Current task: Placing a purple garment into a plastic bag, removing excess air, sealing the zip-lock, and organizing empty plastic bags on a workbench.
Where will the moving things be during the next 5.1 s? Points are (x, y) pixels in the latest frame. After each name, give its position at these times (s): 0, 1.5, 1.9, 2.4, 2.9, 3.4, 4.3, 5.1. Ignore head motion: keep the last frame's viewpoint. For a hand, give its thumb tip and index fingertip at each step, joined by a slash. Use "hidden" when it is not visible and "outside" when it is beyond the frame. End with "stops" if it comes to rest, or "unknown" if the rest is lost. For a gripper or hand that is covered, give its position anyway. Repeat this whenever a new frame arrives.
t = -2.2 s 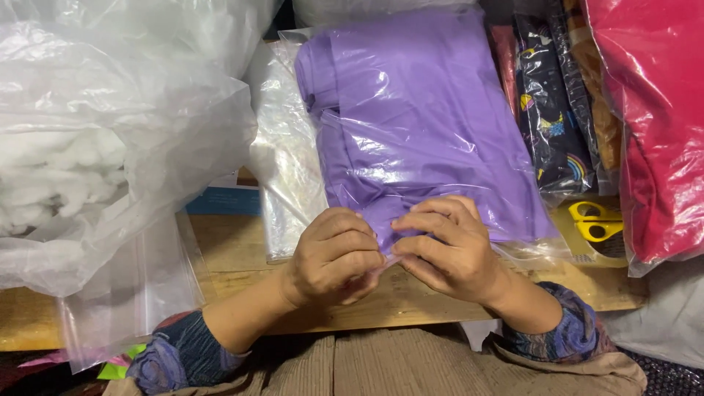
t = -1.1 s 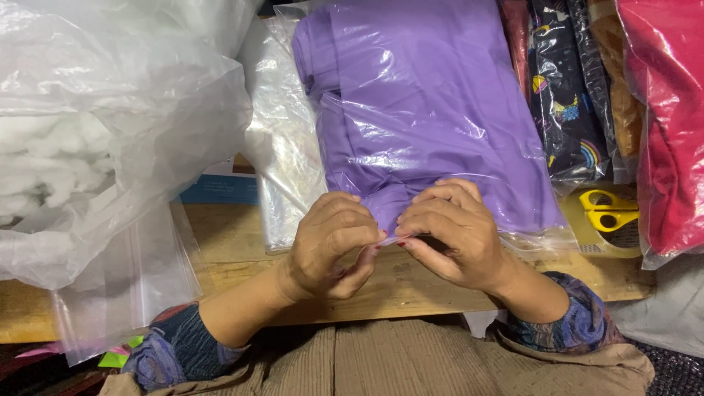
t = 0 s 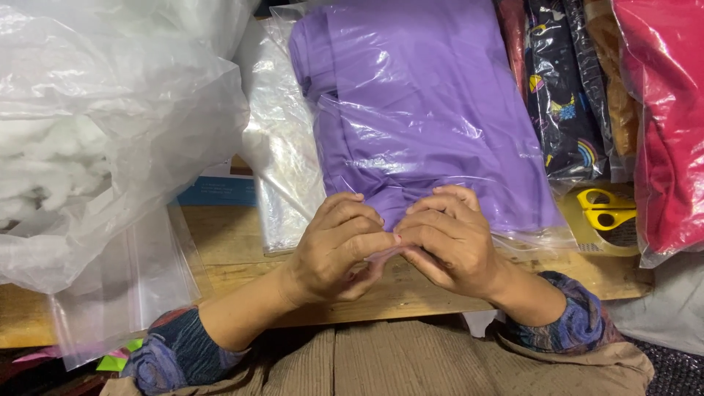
left hand: (385, 245)/(399, 239) (386, 246)/(400, 232) (382, 250)/(400, 232) (383, 249)/(401, 233) (381, 241)/(395, 223) (383, 240)/(399, 230) (385, 246)/(400, 236) (375, 258)/(384, 244)
right hand: (396, 244)/(397, 244) (397, 244)/(402, 247) (401, 241)/(403, 240) (403, 244)/(403, 248) (408, 230)/(411, 231) (405, 237)/(407, 238) (404, 237)/(409, 232) (406, 241)/(419, 237)

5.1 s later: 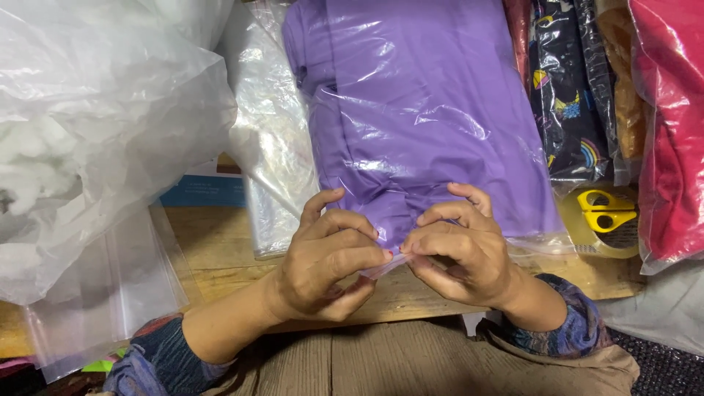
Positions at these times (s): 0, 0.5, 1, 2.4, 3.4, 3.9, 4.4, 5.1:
purple garment in clear zip-lock bag: (420, 117) (421, 117) (435, 141) (413, 132) (403, 146) stops
left hand: (373, 269)/(383, 257) (382, 268)/(395, 263) (368, 284)/(370, 289) (391, 276)/(387, 281) (390, 273)/(389, 286) (400, 271)/(397, 285) (405, 266)/(400, 285) (414, 269)/(407, 287)
right hand: (405, 248)/(420, 247) (401, 257)/(408, 262) (410, 277)/(414, 277) (422, 273)/(429, 279) (431, 280)/(439, 283) (435, 276)/(440, 283) (427, 271)/(431, 276) (446, 280)/(455, 292)

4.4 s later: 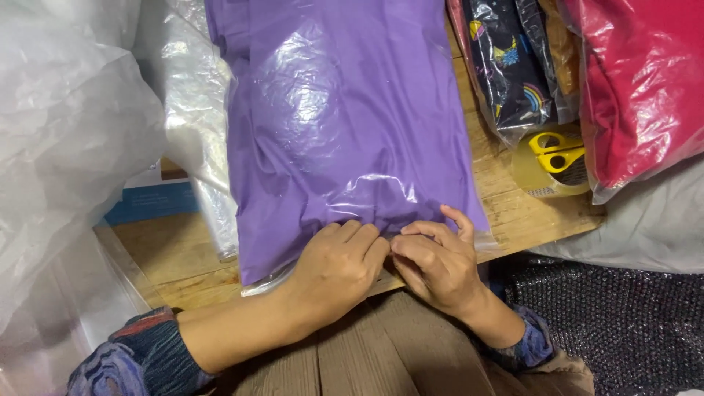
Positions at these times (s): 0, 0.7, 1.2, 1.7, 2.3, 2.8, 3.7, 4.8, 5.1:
purple garment in clear zip-lock bag: (344, 114) (347, 115) (343, 115) (345, 120) (345, 137) (341, 129) (343, 116) (301, 106) (301, 99)
left hand: (371, 241)/(369, 261) (380, 242)/(376, 261) (379, 240)/(375, 260) (387, 245)/(379, 254) (377, 237)/(375, 255) (387, 242)/(378, 253) (387, 243)/(379, 249) (355, 210)/(350, 210) (355, 211)/(351, 212)
right hand: (395, 242)/(397, 245) (413, 247)/(423, 257) (423, 246)/(431, 251) (428, 240)/(437, 239) (443, 234)/(462, 234) (441, 242)/(453, 244) (454, 238)/(472, 245) (406, 196)/(431, 156) (414, 194)/(434, 171)

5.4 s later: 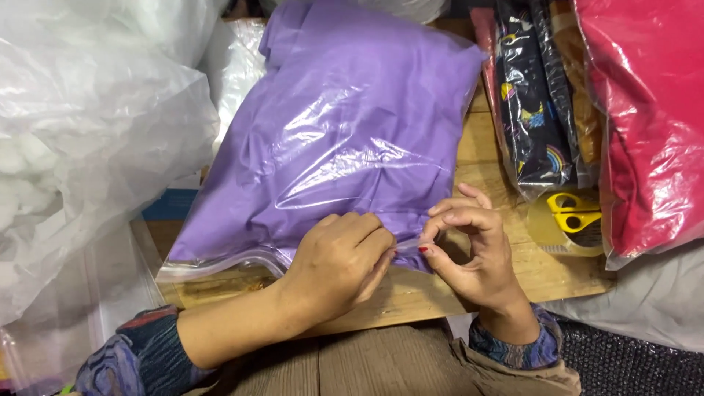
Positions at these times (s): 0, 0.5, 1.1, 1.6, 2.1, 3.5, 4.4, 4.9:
left hand: (391, 245)/(382, 250) (393, 256)/(385, 257) (391, 256)/(383, 256) (393, 254)/(384, 260) (392, 252)/(388, 256) (395, 254)/(383, 261) (396, 265)/(383, 273) (394, 266)/(383, 275)
right hand: (423, 246)/(449, 225) (412, 248)/(437, 229) (410, 247)/(435, 229) (405, 249)/(427, 237) (404, 250)/(425, 235) (413, 249)/(432, 241) (436, 256)/(449, 259) (426, 265)/(430, 257)

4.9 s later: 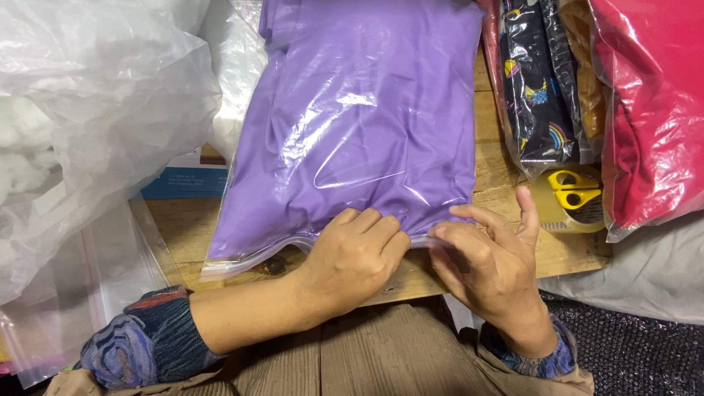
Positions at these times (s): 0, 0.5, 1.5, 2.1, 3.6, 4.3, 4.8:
right hand: (432, 240)/(437, 230) (420, 241)/(426, 236) (443, 231)/(457, 233) (430, 251)/(442, 254) (420, 249)/(431, 246) (413, 255)/(420, 255) (407, 255)/(415, 250)

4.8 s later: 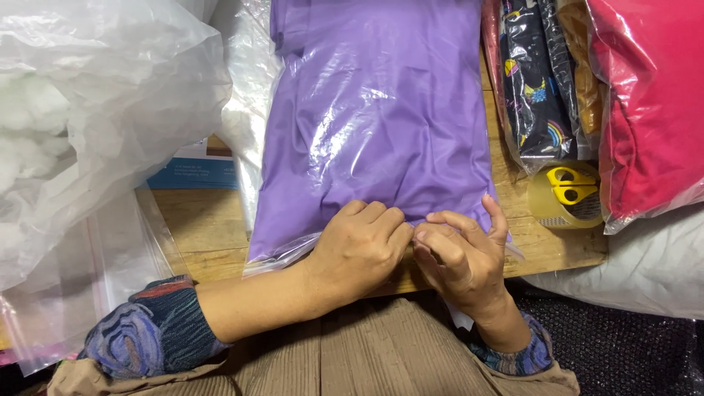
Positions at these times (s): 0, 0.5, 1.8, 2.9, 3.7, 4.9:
purple garment in clear zip-lock bag: (375, 99) (388, 116) (389, 130) (394, 130) (401, 126) (411, 130)
left hand: (405, 228)/(394, 240) (395, 291)/(359, 283) (393, 298)/(384, 279) (377, 270)/(379, 265) (367, 270)/(366, 273) (359, 296)/(365, 296)
right hand: (414, 242)/(422, 237) (424, 277)/(434, 241) (402, 275)/(402, 263) (401, 259)/(405, 259) (406, 260)/(408, 256) (396, 267)/(401, 267)

